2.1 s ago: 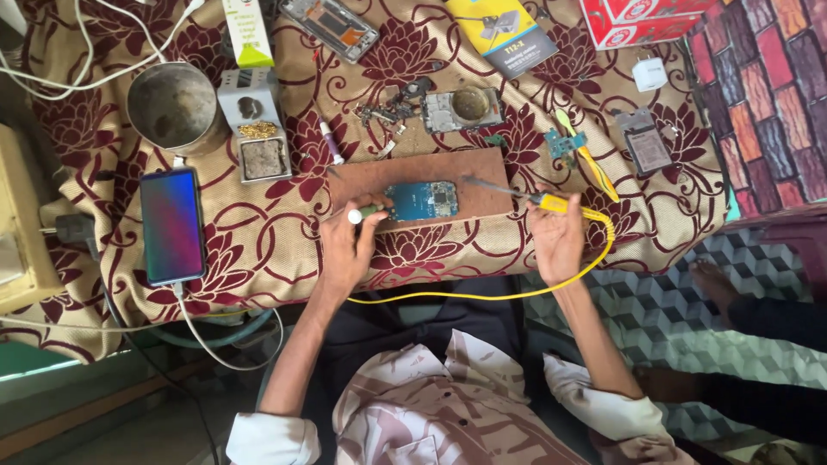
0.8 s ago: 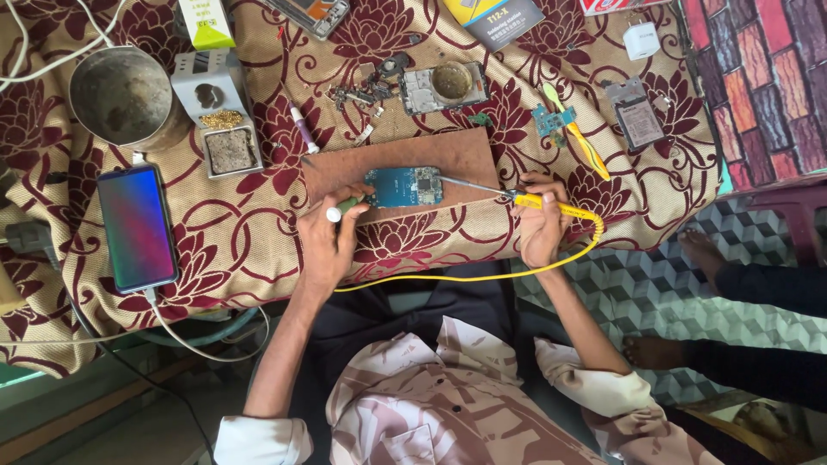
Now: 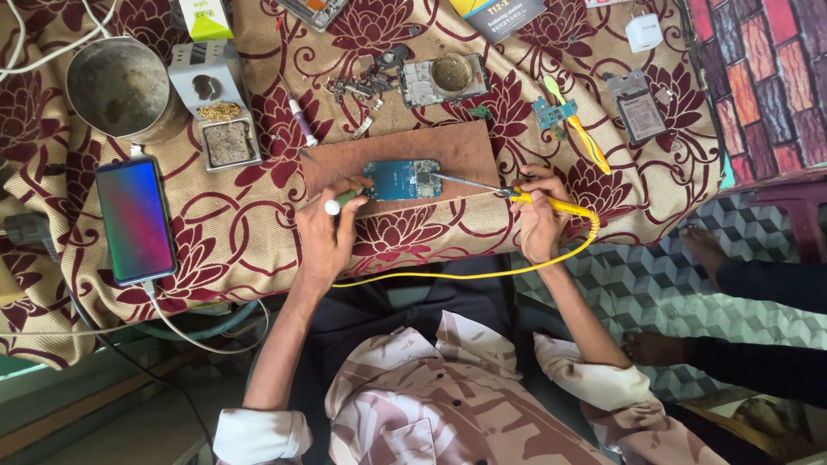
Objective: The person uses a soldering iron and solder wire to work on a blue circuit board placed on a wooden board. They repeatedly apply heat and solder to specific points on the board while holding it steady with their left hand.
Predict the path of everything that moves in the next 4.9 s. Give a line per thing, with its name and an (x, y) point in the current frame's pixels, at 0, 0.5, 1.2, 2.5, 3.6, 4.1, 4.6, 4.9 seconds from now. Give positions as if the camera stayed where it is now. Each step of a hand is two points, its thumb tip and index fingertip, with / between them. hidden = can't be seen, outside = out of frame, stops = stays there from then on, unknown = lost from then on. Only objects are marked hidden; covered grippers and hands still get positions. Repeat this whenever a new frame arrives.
yellow soldering iron: (521, 196) (515, 205) (502, 193) (527, 203) (514, 188) (531, 181) stops
green-handled screwdriver: (339, 203) (340, 203) (342, 201) (320, 172) (343, 200) (386, 184) (380, 157) (367, 200)
blue circuit board: (403, 180) (403, 180) (403, 180) (403, 180) (413, 173) (438, 162) (430, 165) (417, 176)
left hand: (359, 195)/(357, 188) (358, 196)/(356, 187) (360, 198)/(357, 190) (337, 171)/(345, 162) (361, 198)/(368, 192) (403, 180)/(412, 174) (383, 160)/(383, 156) (373, 196)/(374, 185)
right hand: (536, 191)/(528, 188) (523, 203)/(519, 195) (516, 183)/(515, 184) (557, 189)/(538, 189) (541, 197)/(522, 180) (571, 186)/(542, 174) (567, 185)/(540, 175) (554, 195)/(539, 174)

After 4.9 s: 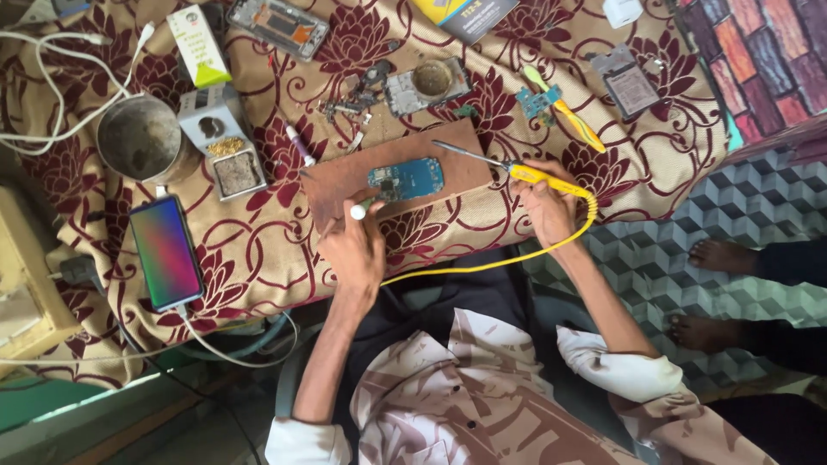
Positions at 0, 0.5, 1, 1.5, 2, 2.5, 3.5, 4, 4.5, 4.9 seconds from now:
yellow soldering iron: (519, 172) (533, 153) (543, 162) (539, 144) (546, 178) (538, 178) stops
green-handled screwdriver: (362, 208) (347, 199) stops
left hand: (367, 204)/(366, 193) (358, 196)/(361, 190) (360, 193)/(363, 182) (355, 196)/(365, 195) (357, 196)/(368, 194) (358, 190)/(352, 180) (361, 193)/(363, 189) (362, 193)/(367, 193) (362, 196)/(366, 194) (359, 196)/(354, 184)
right hand: (543, 180)/(527, 162) (581, 144)/(544, 139) (580, 140)/(554, 149) (560, 152)/(547, 136) (566, 158)/(550, 165) (562, 159)/(549, 169) (555, 162)/(544, 173) stops

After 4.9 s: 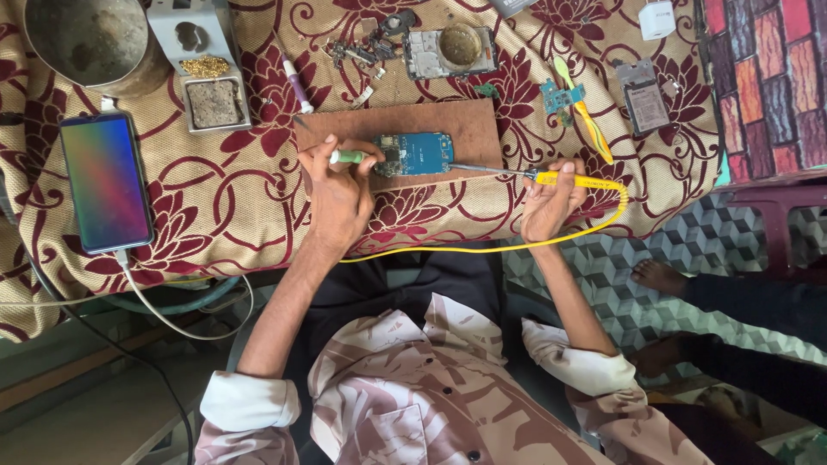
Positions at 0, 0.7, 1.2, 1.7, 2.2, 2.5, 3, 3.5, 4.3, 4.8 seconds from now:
yellow soldering iron: (545, 177) (544, 177) (544, 178) (544, 176) (544, 178) (542, 180) (523, 189) (530, 165) (528, 135) (527, 182)
left hand: (363, 160)/(362, 146) (366, 156)/(357, 143) (366, 159)/(371, 157) stops
right hand: (571, 168)/(558, 174) (572, 167)/(559, 174) (568, 166)/(559, 175) (568, 166)/(559, 174) (564, 166)/(560, 179) (565, 165)/(564, 183) (540, 177)/(544, 198) (512, 149)/(526, 174) (509, 126)/(529, 153) (511, 162)/(524, 191)

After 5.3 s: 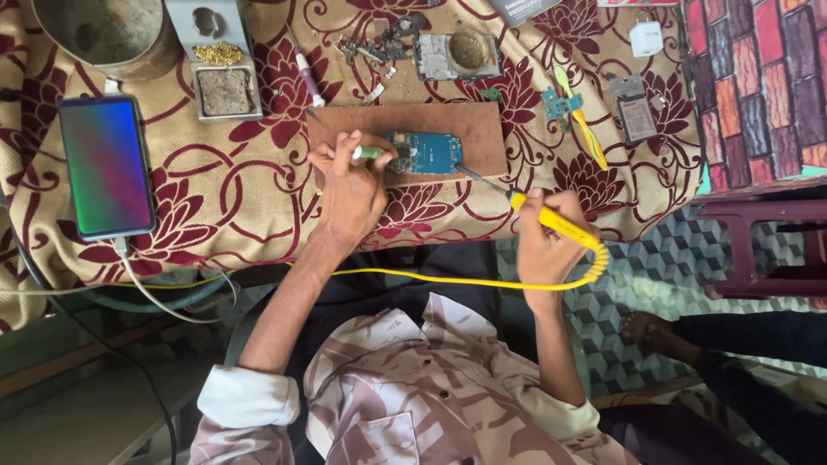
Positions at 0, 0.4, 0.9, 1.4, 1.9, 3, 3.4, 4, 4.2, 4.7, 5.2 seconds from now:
yellow soldering iron: (522, 203) (562, 156) (522, 87) (550, 93) (563, 174) (527, 152) (525, 161) (500, 167) stops
right hand: (533, 191)/(538, 214) (575, 162)/(570, 156) (520, 85)/(519, 83) (552, 96)/(555, 80) (588, 171)/(562, 169) (551, 155)/(529, 146) (553, 159)/(527, 155) (515, 166)/(498, 157) stops

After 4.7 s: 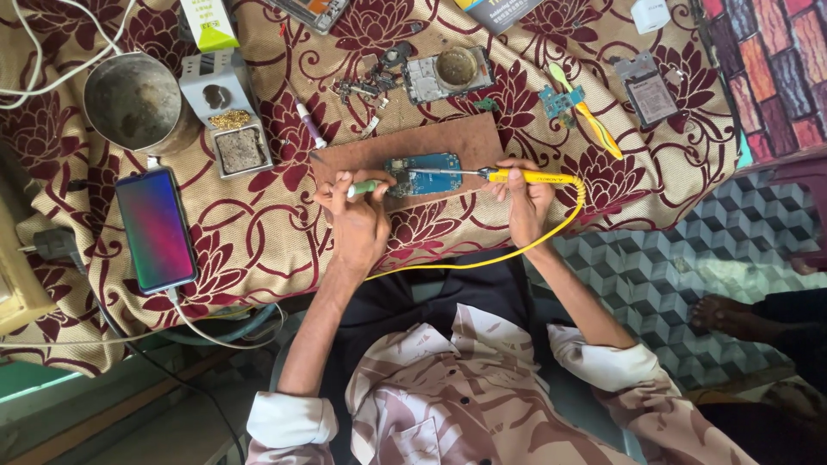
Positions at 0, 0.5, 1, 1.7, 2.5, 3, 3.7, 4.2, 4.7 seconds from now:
yellow soldering iron: (499, 176) (501, 176) (503, 176) (502, 181) (506, 183) (508, 183) (507, 186) (504, 192) (480, 208)
left hand: (373, 191)/(384, 188) (376, 186)/(382, 183) (378, 182)/(359, 166) (381, 180)/(363, 166) (379, 181)/(358, 167) (378, 183)/(366, 170) (378, 182)/(360, 168) (375, 188)/(361, 170) (376, 187)/(380, 180)
right hand: (513, 172)/(499, 168) (516, 171)/(500, 168) (519, 172)/(503, 170) (518, 175)/(502, 174) (526, 174)/(510, 177) (526, 174)/(511, 176) (523, 174)/(512, 179) (516, 178)/(512, 183) (480, 196)/(493, 201)

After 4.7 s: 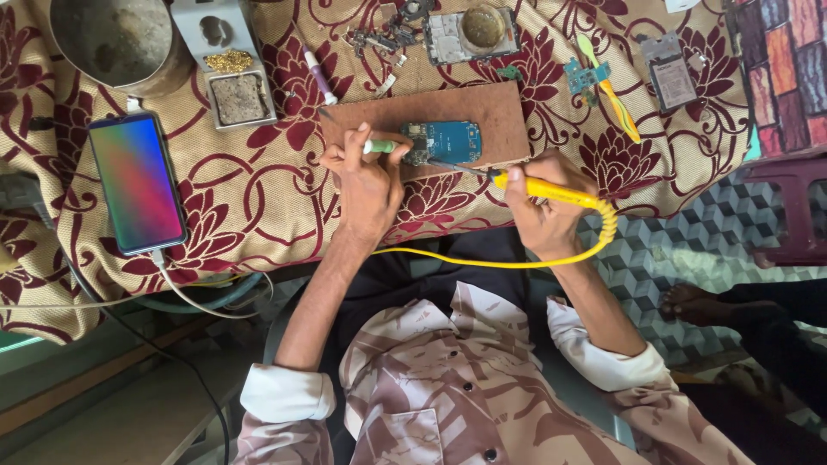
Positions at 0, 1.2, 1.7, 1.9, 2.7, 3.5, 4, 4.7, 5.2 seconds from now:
yellow soldering iron: (510, 182) (538, 184) (524, 166) (516, 160) (514, 159) (509, 143) (513, 143) (561, 56) (585, 114)
green-handled screwdriver: (377, 147) (372, 146) (371, 147) (370, 147) (373, 149) (372, 148) (368, 147) (370, 155) (411, 160)
left hand: (389, 153)/(396, 145) (397, 149)/(399, 140) (389, 153)/(399, 148) (391, 149)/(399, 142) (391, 149)/(398, 137) (393, 152)/(401, 144) (394, 150)/(406, 146) (396, 155)/(368, 135) (435, 166)/(411, 143)
right hand: (513, 169)/(525, 175) (559, 190)/(551, 179) (552, 156)/(531, 159) (540, 153)/(521, 156) (531, 148)/(516, 154) (513, 134)/(520, 142) (513, 136)/(521, 148) (566, 52)/(558, 52) (602, 128)/(594, 111)

